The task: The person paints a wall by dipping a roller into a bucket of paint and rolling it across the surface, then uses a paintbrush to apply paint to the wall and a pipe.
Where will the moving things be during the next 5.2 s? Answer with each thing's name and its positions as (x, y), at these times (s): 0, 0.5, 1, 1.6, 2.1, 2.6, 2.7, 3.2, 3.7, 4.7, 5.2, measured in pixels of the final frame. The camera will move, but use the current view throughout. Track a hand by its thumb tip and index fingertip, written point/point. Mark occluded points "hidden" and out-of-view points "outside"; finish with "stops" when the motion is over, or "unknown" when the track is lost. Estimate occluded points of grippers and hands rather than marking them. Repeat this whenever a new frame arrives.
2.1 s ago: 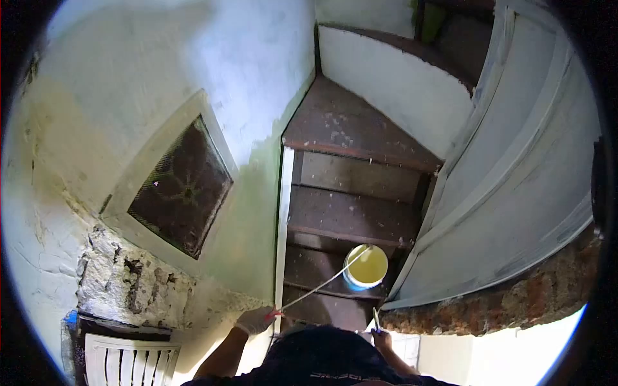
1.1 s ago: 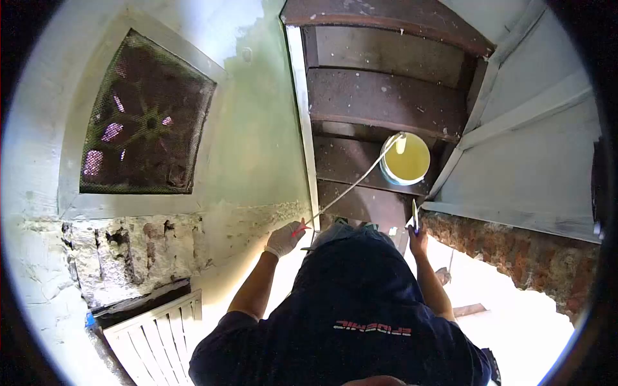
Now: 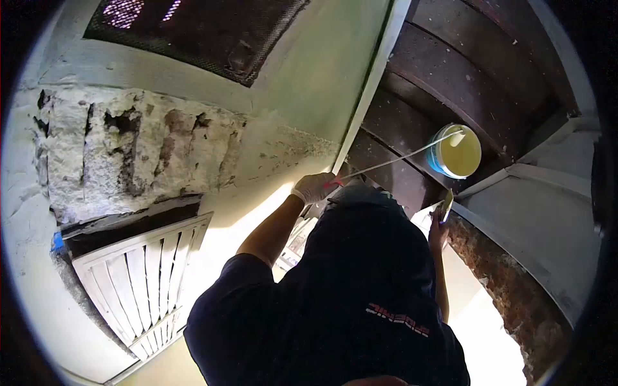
long paint roller with red handle: (394, 160) (396, 162) (397, 160) (396, 161) (393, 166) (391, 168) (391, 166) (390, 169) (381, 175) (393, 164) (405, 164)
paintbrush with purple handle: (446, 208) (445, 209) (444, 214) (443, 214) (445, 212) (444, 215) (445, 213) (441, 213) (453, 199) (452, 197) (454, 211)
left hand: (338, 187)/(333, 182) (339, 187)/(335, 183) (335, 186)/(329, 182) (335, 190)/(329, 186) (335, 191)/(333, 187) (334, 195)/(332, 190) (335, 194)/(331, 190) (334, 193)/(332, 188) (332, 201)/(337, 194) (336, 197)/(336, 192) (338, 195)/(334, 193)
right hand: (436, 213)/(432, 213) (435, 215)/(434, 215) (435, 217)/(433, 218) (435, 219)/(435, 220) (435, 218)/(437, 219) (437, 219)/(432, 219) (437, 219)/(433, 219) (431, 219)/(430, 223) (421, 196)/(421, 196) (438, 209)/(440, 209) (446, 217)/(444, 224)

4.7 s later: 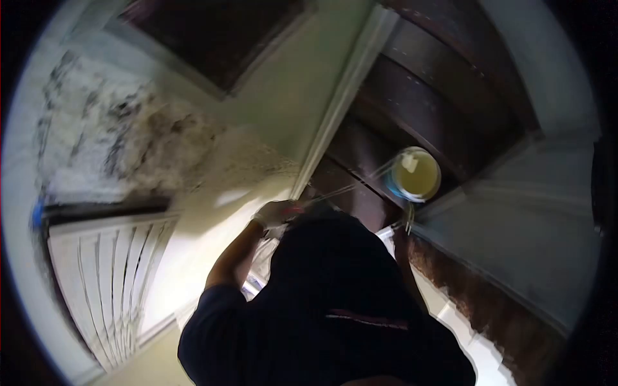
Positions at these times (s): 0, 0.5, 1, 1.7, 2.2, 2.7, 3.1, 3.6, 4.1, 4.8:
paintbrush with purple handle: (409, 219) (411, 231) stops
left hand: (297, 214)/(297, 210) (298, 212)/(295, 211) (291, 213)/(290, 209) (294, 217)/(291, 212) (292, 215)/(291, 211) (287, 217)/(285, 215) (288, 218)/(285, 213) (290, 220)/(288, 214) stops
right hand: (396, 230)/(398, 230) (403, 236)/(402, 244) (401, 237)/(401, 246) stops

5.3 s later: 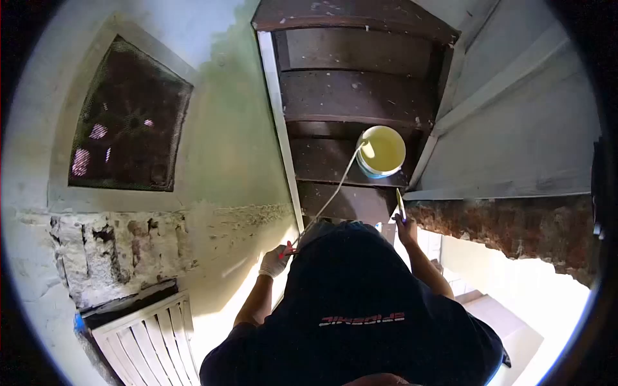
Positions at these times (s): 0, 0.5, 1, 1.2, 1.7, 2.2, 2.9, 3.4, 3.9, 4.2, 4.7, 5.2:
long paint roller with red handle: (330, 200) (330, 198) (332, 196) (332, 196) (321, 158) (236, 21) outside outside (228, 33) outside (356, 15) (328, 44)
paintbrush with purple handle: (402, 207) (402, 208) (402, 206) (402, 206) (404, 207) (400, 201) (405, 207) (410, 206) (409, 163) (365, 102) (340, 101) (338, 129)
left hand: (291, 251)/(291, 251) (292, 245)/(290, 248) (294, 244)/(291, 247) (292, 244)/(290, 247) (283, 235)/(282, 234) (287, 150)/(281, 143) (261, 17)/(255, 11) (285, 25)/(284, 22) (300, 131)/(303, 122) (336, 141)/(330, 122) (340, 162)/(339, 137) (341, 148)/(361, 140)
right hand: (397, 216)/(398, 220) (397, 216)/(397, 219) (397, 214)/(397, 217) (397, 214)/(397, 218) (400, 216)/(402, 219) (395, 213)/(402, 218) (399, 216)/(405, 227) (404, 216)/(407, 222) (406, 190)/(410, 181) (361, 141)/(355, 139) (333, 149)/(336, 145) (344, 184)/(345, 166)

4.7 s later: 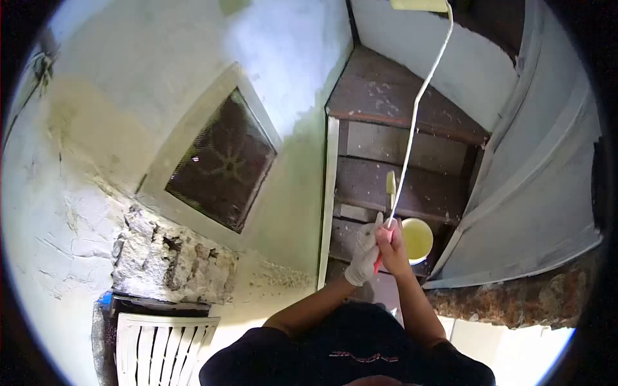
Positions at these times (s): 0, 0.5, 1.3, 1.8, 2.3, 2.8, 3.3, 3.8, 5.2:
long paint roller with red handle: (413, 125) (389, 147) (388, 106) (331, 59) (340, 33) (343, 88) (318, 143) (321, 144) (331, 48)
paintbrush with purple handle: (391, 196) (384, 218) (343, 251) (347, 259) (344, 265) stops
left hand: (382, 244)/(384, 224) (385, 233)/(400, 229) (344, 262)/(343, 267) (346, 269)/(349, 269) (343, 277)/(344, 278) (347, 274)/(348, 278) stops
right hand: (378, 233)/(381, 230) (381, 262)/(384, 248) (409, 216)/(408, 212) (373, 135)/(365, 137) (381, 96)/(367, 102) (371, 156)/(365, 159) (356, 216)/(342, 221) (357, 215)/(343, 219) (354, 101)/(339, 113)

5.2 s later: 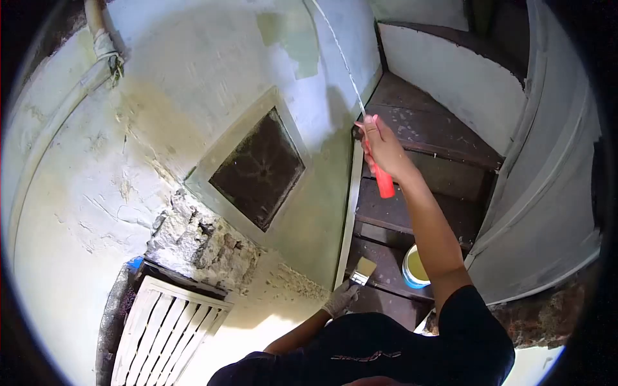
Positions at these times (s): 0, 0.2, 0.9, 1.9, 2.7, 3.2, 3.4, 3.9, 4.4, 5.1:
long paint roller with red handle: (351, 79) (343, 119) (337, 111) (323, 143) (351, 53) (338, 59) (319, 98) (309, 73) (338, 64) (346, 120)
right hand: (369, 125)/(357, 135) (363, 186)/(352, 191) (359, 180)/(351, 185) (357, 223)/(351, 229) (388, 108)/(375, 118) (366, 113)/(355, 126) (345, 164)/(332, 169) (320, 124)/(307, 137) (354, 104)/(345, 122) (376, 190)/(366, 200)

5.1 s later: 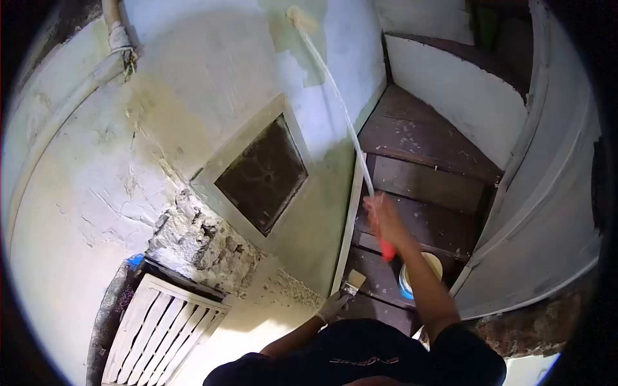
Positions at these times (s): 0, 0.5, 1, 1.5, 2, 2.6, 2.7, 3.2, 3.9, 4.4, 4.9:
long paint roller with red handle: (351, 130) (352, 145) (362, 162) (370, 177) (378, 200) (378, 187) (375, 191) (380, 187) (372, 204) (378, 186) (374, 165)
right hand: (378, 200)/(367, 210) (374, 217)/(364, 226) (385, 228)/(369, 239) (391, 235)/(376, 248) (404, 257)/(391, 272) (398, 240)/(388, 255) (394, 246)/(384, 259) (403, 245)/(393, 255) (397, 261)/(391, 266) (400, 241)/(398, 246) (400, 225)/(398, 230)

